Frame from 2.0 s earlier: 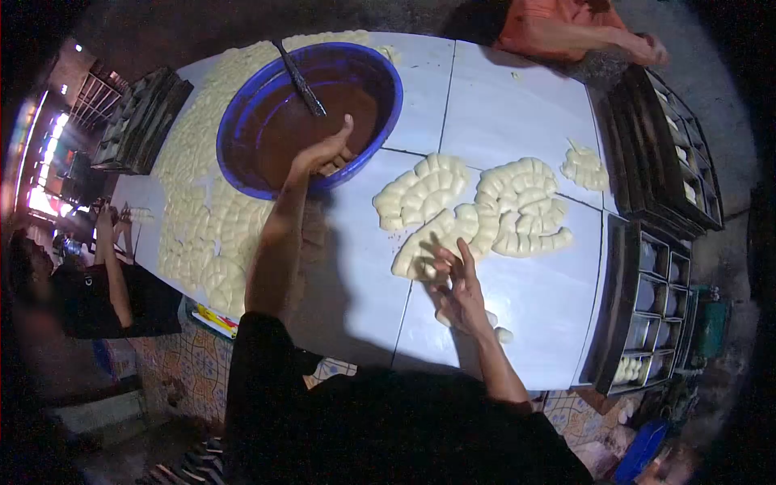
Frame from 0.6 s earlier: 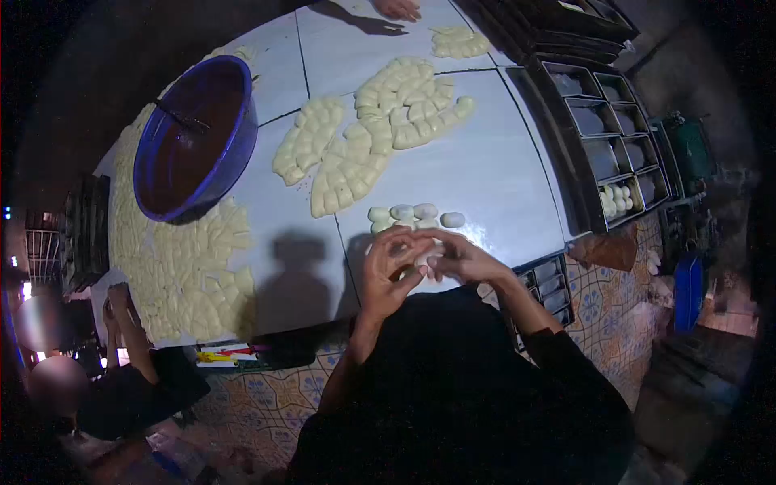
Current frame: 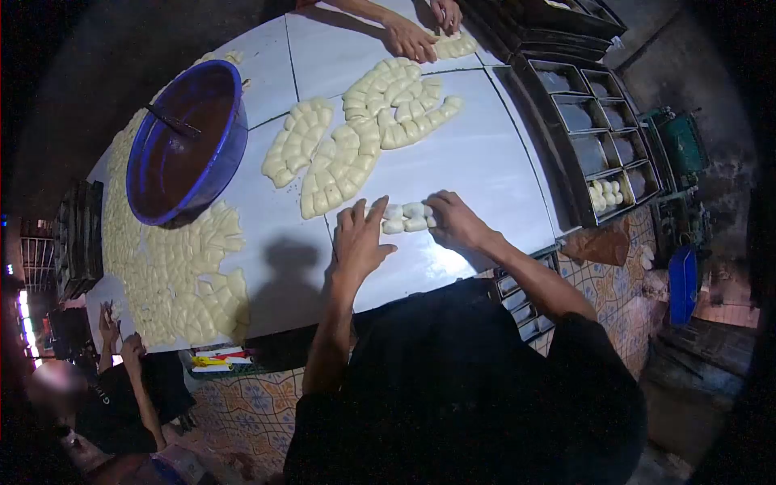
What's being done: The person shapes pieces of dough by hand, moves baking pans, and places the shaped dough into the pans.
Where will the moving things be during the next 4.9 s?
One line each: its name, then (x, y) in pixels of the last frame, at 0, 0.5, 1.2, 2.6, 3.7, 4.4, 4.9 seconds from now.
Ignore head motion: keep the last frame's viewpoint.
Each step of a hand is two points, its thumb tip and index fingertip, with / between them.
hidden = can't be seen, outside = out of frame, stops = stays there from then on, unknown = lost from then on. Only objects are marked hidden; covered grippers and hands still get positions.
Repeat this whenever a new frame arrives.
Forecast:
batch of shaped dough rolls: (409, 218) (421, 224) (599, 146) hidden hidden (588, 149) (588, 149)
clump of cut dough: hidden hidden hidden (208, 238) (216, 233) (342, 258) (361, 270)
small dough roll: hidden hidden hidden hidden hidden (436, 192) (364, 243)
left hand: (390, 247)/(385, 201) (414, 235)/(408, 222) (593, 166)/(590, 137) (237, 266)/(230, 267) (210, 254)/(215, 254) (406, 268)/(390, 233) (344, 222)/(360, 204)
right hand: (434, 231)/(426, 201) (436, 238)/(426, 215) (612, 159)/(606, 127) (241, 231)/(234, 215) (193, 227)/(202, 225) (432, 196)/(442, 184) (385, 240)/(371, 212)

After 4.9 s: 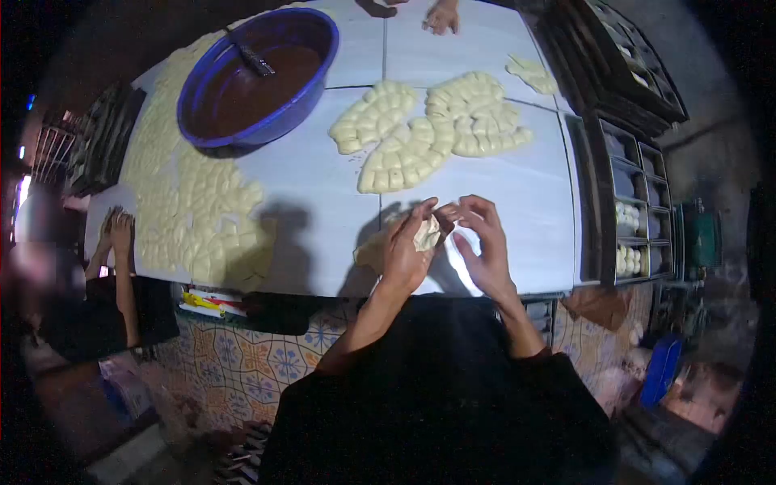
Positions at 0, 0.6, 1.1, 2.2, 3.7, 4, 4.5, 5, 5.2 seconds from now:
clump of cut dough: (373, 252) (373, 252) (373, 252) (373, 252) (411, 239) (386, 238) stops
small dough roll: (426, 234) (412, 227) (272, 71) (438, 238) (470, 211) stops
small dough roll: hidden hidden hidden hidden (580, 213) (420, 226) (416, 220) (285, 70) (288, 102)
left hand: (416, 208)/(430, 197) (405, 233)/(406, 227) (276, 49)/(276, 64) (440, 235)/(441, 233) (461, 252)/(442, 206) (406, 204)/(432, 198) (416, 226)/(422, 214) (270, 42)/(284, 57) (285, 56)/(296, 84)
right hand: (456, 237)/(453, 207) (412, 220)/(403, 201) (431, 178)/(418, 137) (445, 238)/(441, 227) (572, 234)/(585, 206) (453, 227)/(453, 192) (409, 223)/(394, 212) (418, 171)/(401, 134) (410, 163)/(395, 140)

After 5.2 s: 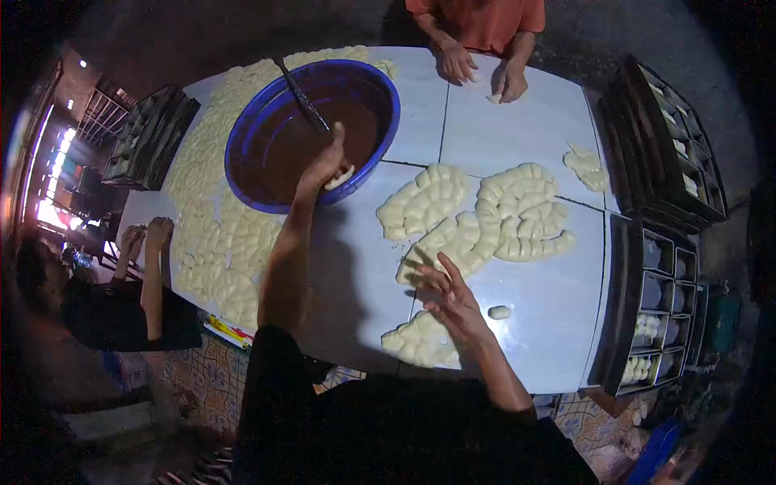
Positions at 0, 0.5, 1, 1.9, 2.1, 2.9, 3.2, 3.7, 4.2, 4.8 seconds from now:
clump of cut dough: (421, 341) (421, 341) (421, 341) (421, 341) (421, 341) (418, 354) (415, 357) (427, 366) (411, 349) (409, 351)
small dough roll: (339, 177) (443, 291) (464, 345) (481, 348) (495, 301) (498, 312) stops
elongated dough scrap: hidden hidden hidden hidden hidden hidden (539, 333) (551, 350) stops
small dough lump: hidden hidden hidden hidden hidden hidden hidden hidden (572, 384) (529, 362)
left hand: (341, 129)/(349, 156) (437, 303)/(436, 282) (461, 342)/(459, 332) (456, 351)/(448, 317) (431, 328)/(428, 313) (427, 343)/(431, 316) (422, 337)/(424, 309) (429, 355)/(438, 337) (433, 365)/(441, 344) (419, 368)/(420, 356)
right hand: (448, 293)/(440, 253) (444, 304)/(448, 288) (467, 352)/(465, 342) (473, 356)/(468, 328) (495, 314)/(491, 295) (443, 337)/(443, 324) (540, 342)/(545, 336) (509, 363)/(519, 346) (575, 389)/(579, 374) (434, 375)/(435, 363)

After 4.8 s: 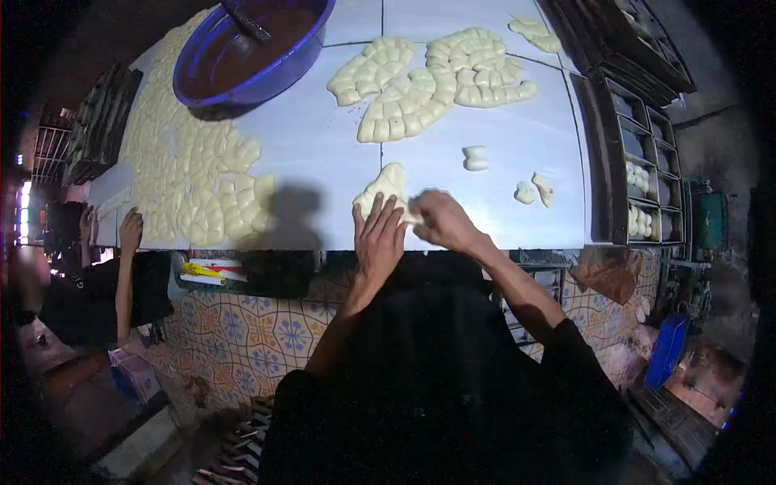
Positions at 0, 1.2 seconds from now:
small dough piece: (415, 217) (419, 278)
left hand: (403, 225)/(401, 210) (420, 279)/(420, 266)
right hand: (421, 228)/(420, 213) (438, 216)/(431, 198)

